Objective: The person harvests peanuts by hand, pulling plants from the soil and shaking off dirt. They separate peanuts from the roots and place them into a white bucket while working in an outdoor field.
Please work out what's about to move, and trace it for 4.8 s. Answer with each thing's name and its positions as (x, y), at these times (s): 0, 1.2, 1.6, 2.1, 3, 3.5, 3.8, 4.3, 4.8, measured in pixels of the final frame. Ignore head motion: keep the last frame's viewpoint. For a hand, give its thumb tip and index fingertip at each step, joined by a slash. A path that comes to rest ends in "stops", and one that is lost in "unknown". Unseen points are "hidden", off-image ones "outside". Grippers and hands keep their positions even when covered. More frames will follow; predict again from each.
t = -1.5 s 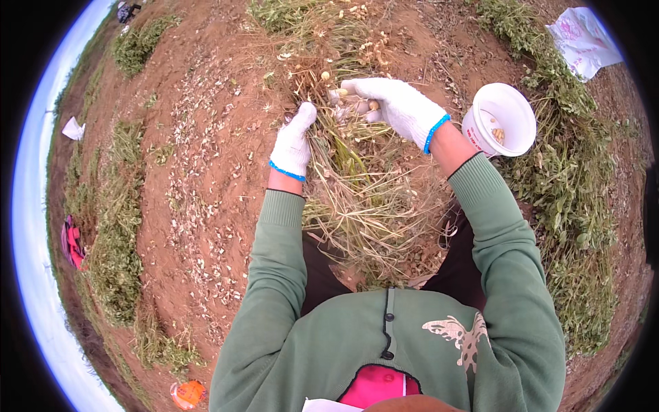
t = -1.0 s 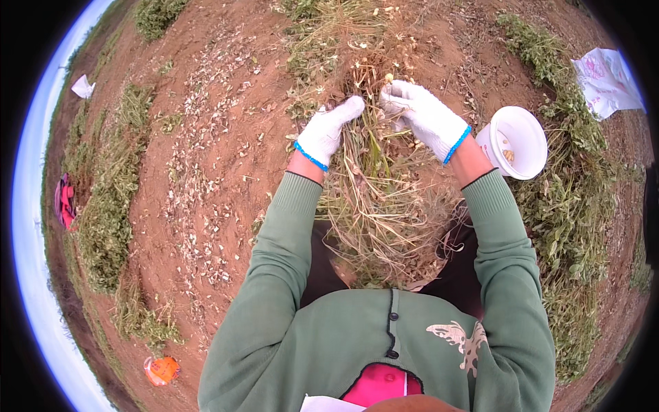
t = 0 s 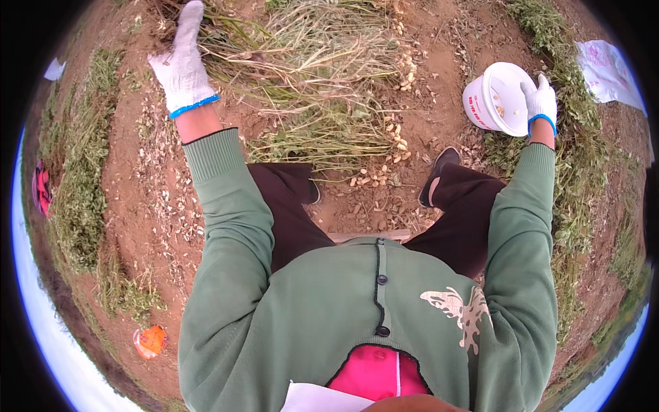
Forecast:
peanut plant bunch with dry, straw-like stems: (278, 60) (196, 185) stops
green-stemmed peanut plant with pods: (329, 134) (329, 134) (329, 134) (329, 134) (329, 134) (329, 134) (344, 138) (341, 116) (280, 58)
left hand: (188, 12)/(182, 15) (253, 162)/(243, 138) (170, 192)/(165, 188) (180, 253)/(177, 244) (228, 314)/(224, 311) (232, 99)/(224, 85) (370, 153)/(374, 116) (367, 118)/(365, 108) (315, 19)/(292, 4)
right hand: (526, 78)/(541, 71) (455, 58)/(452, 39) (449, 61)/(447, 43) (429, 69)/(430, 53) (445, 71)/(446, 54) (456, 56)/(458, 42) (467, 49)/(468, 41) (466, 46)/(466, 41) (435, 43)/(439, 39)

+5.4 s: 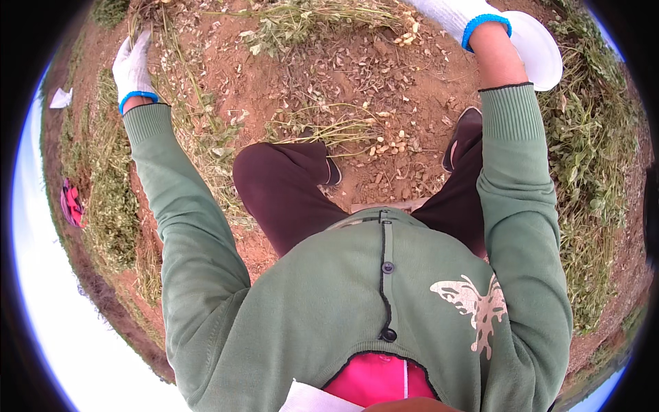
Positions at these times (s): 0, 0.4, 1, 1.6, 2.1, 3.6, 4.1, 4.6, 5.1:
green-stemmed peanut plant with pods: (180, 88) (164, 88) (131, 131) (134, 181) (130, 251) (354, 32) (348, 35) (365, 27) (357, 37)
left hand: (146, 31)/(141, 30) (118, 42)/(117, 40) (71, 123)/(71, 125) (73, 170)/(72, 168) (83, 264)/(88, 263) (331, 7)/outside outside outside (375, 33)/outside
right hand: outside outside outside outside (387, 7)/outside outside outside outside outside

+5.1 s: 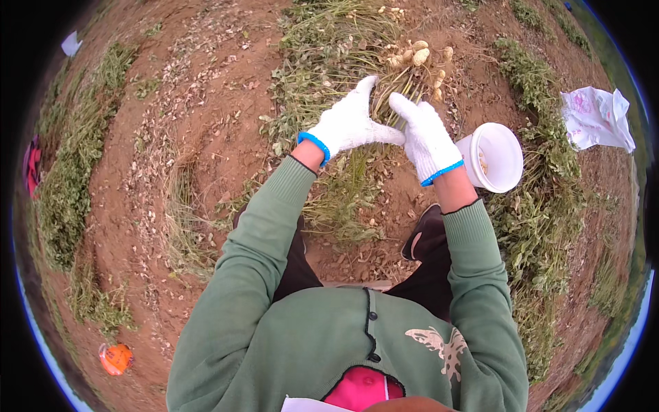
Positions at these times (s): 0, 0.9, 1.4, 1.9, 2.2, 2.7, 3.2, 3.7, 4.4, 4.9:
green-stemmed peanut plant with pods: (376, 134) (353, 151) (349, 152) (346, 148) (351, 148) (347, 148) (355, 151) (350, 154) (351, 161) (355, 168)
left hand: (400, 139)/(368, 79) (383, 101)/(374, 90) (368, 90)/(369, 88) (358, 84)/(357, 82) (367, 97)/(364, 93) (375, 93)/(369, 95) (394, 104)/(383, 109) (394, 105)/(387, 105) (392, 105)/(386, 114) (402, 118)/(386, 117)
right hand: (396, 93)/(388, 88) (368, 117)/(373, 98) (375, 110)/(373, 101) (371, 116)/(373, 107) (378, 120)/(378, 120) (506, 133)/(522, 128) (410, 97)/(407, 95) (411, 93)/(404, 95) (422, 106)/(424, 103) (454, 106)/(463, 110)

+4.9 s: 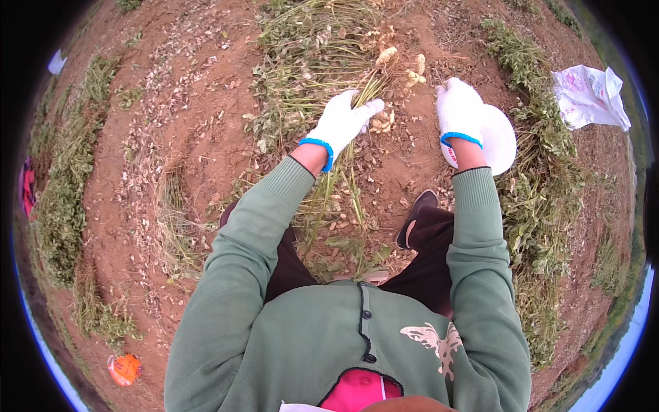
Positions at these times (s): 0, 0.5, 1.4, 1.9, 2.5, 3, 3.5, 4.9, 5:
left hand: (382, 104)/(367, 104) (372, 95)/(375, 106) (368, 95)/(347, 89) (379, 107)/(362, 101) (367, 97)/(365, 105) (372, 102)/(368, 108) (370, 97)/(365, 106) (374, 106)/(371, 111) (375, 105)/(373, 112)
right hand: (439, 88)/(448, 92) (513, 117)/(532, 114) (401, 79)/(406, 70) (418, 88)/(423, 80) (512, 119)/(520, 112) (395, 78)/(400, 57) (394, 80)/(394, 63) (423, 68)/(421, 61) (417, 65)/(416, 58)

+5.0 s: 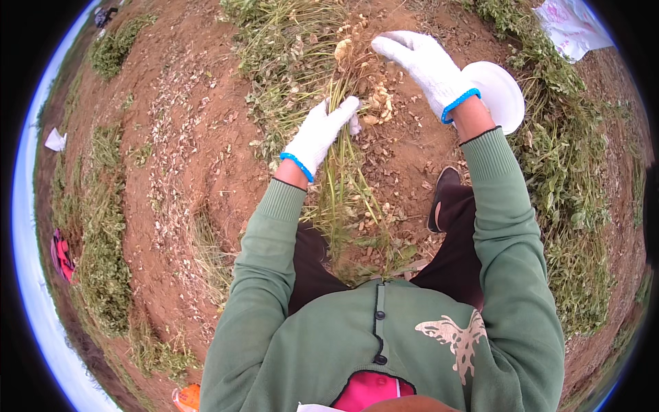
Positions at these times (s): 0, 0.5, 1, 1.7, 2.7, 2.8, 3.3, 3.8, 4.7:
green-stemmed peanut plant with pods: (335, 160) (333, 162) (325, 155) (327, 159) (323, 161) (321, 161) (327, 157) (326, 159) (326, 163)
left hand: (354, 101)/(357, 107) (353, 102)/(354, 109) (305, 82)/(333, 98) (313, 86)/(343, 108) (313, 86)/(333, 109) (306, 87)/(331, 109) (309, 83)/(340, 105) (310, 81)/(341, 103) (325, 87)/(342, 113)
right hand: (376, 48)/(377, 41) (393, 58)/(398, 46) (496, 73)/(506, 64) (352, 81)/(341, 63) (480, 39)/(477, 38) (495, 41)/(494, 37) (426, 51)/(423, 36) (361, 68)/(356, 63) (458, 57)/(460, 57)

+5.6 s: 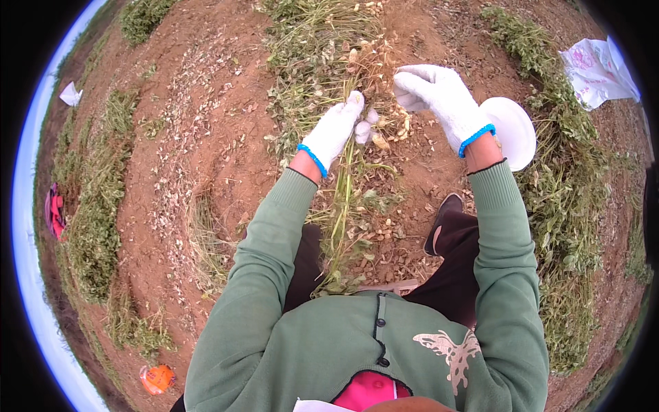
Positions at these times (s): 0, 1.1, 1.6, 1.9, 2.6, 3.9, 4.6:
green-stemmed peanut plant with pods: (347, 168) (361, 164) (359, 168) (351, 168) (357, 177) (348, 171) (358, 173)
left hand: (357, 90)/(374, 121) (358, 95)/(384, 111) (331, 85)/(376, 120) (320, 90)/(367, 119) (344, 95)/(379, 133) (324, 89)/(360, 123) (332, 92)/(384, 123)
right hand: (399, 77)/(395, 77) (491, 77)/(501, 67) (386, 100)/(380, 73) (390, 83)/(380, 67) (397, 90)/(403, 83) (492, 81)/(492, 78) (411, 91)/(402, 77)

